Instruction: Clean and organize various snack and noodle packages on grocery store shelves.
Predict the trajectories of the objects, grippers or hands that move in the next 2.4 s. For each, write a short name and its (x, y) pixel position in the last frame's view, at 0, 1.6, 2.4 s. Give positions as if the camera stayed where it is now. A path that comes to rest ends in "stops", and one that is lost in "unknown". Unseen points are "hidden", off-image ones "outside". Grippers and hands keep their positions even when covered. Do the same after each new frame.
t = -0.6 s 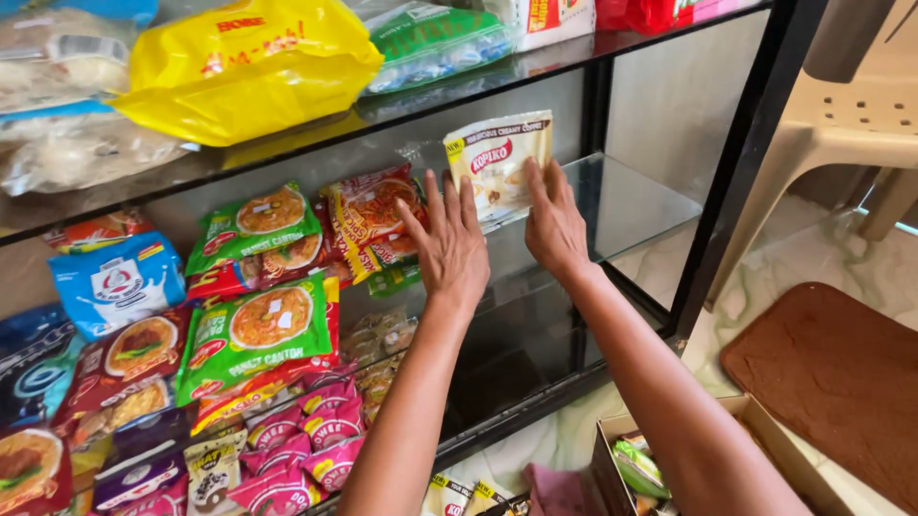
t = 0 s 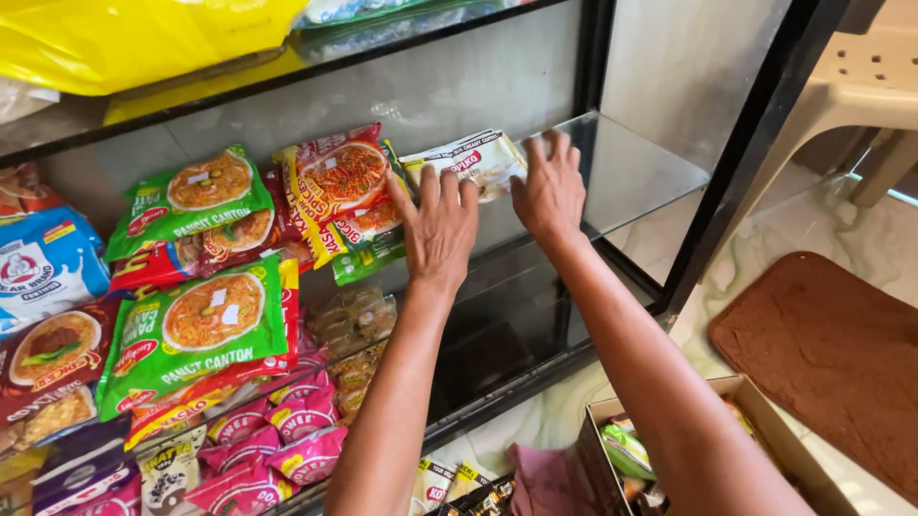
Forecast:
cream Kopiko twin sachet with yellow corners: (448, 487) (448, 487) (432, 430)

